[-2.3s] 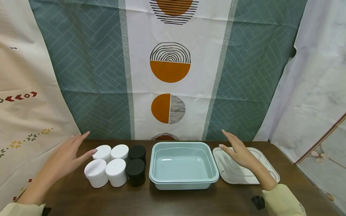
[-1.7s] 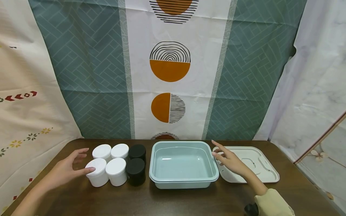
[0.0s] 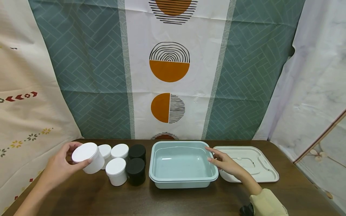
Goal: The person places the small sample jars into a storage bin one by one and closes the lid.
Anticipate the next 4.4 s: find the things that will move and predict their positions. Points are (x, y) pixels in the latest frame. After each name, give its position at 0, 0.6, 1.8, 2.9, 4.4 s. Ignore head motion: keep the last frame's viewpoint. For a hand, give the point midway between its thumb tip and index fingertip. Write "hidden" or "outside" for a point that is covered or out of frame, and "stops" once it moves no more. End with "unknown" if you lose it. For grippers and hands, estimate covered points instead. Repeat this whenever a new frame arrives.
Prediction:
white plastic jar: (88, 158) (113, 146) (179, 150) (200, 167) (201, 169)
left hand: (84, 154) (109, 142) (178, 147) (200, 167) (176, 156)

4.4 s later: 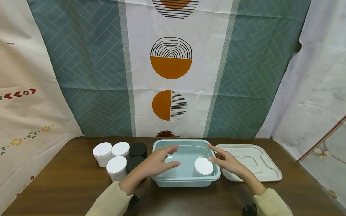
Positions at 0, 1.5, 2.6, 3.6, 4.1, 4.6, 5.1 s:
white plastic jar: (103, 154) (103, 154) (100, 148) (131, 128) (166, 132) (189, 141) (193, 148)
left hand: (178, 154) (95, 146) (96, 146) (126, 127) (162, 132) (186, 139) (192, 148)

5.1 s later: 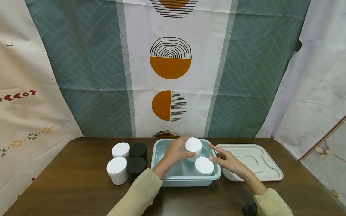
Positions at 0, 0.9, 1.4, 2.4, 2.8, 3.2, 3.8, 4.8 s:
white plastic jar: (193, 148) (195, 154) (199, 153) stops
white plastic jar: (117, 170) (117, 170) (117, 170) (117, 170) (117, 170) (116, 171) (113, 166) (152, 148)
left hand: (192, 148) (188, 155) (193, 156) (139, 152) (118, 160) (116, 167) (113, 159) (150, 144)

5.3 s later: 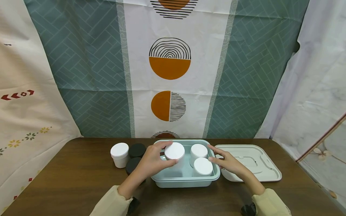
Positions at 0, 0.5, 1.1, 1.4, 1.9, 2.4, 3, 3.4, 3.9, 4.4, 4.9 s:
white plastic jar: (175, 155) (183, 164) (184, 167) stops
white plastic jar: (120, 155) (120, 155) (120, 155) (120, 155) (120, 155) (120, 155) (118, 156) (118, 155) (113, 148) (119, 138) (146, 135)
left hand: (173, 152) (182, 162) (184, 167) (182, 165) (155, 146) (125, 142) (118, 149) (118, 149) (112, 141) (119, 133) (145, 131)

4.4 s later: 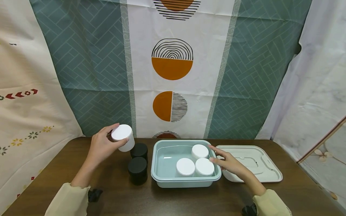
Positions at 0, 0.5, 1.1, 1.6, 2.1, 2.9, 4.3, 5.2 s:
white plastic jar: (123, 137) (149, 135) (175, 145) (178, 152) (178, 154) (183, 153) stops
left hand: (121, 132) (147, 131) (174, 141) (178, 149) (177, 153) (176, 153) (137, 161) (137, 165)

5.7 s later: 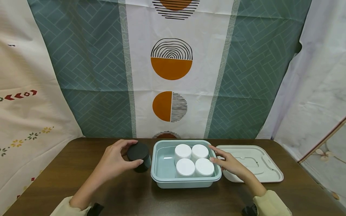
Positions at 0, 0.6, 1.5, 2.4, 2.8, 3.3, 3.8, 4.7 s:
black plastic jar: (139, 157) (160, 154) (166, 165) (167, 169) stops
black plastic jar: (139, 152) (139, 152) (139, 152) (139, 152) (139, 152) (139, 152) (139, 155) (145, 140)
left hand: (138, 152) (158, 150) (165, 163) (163, 163) (147, 150) (138, 150) (137, 150) (143, 134)

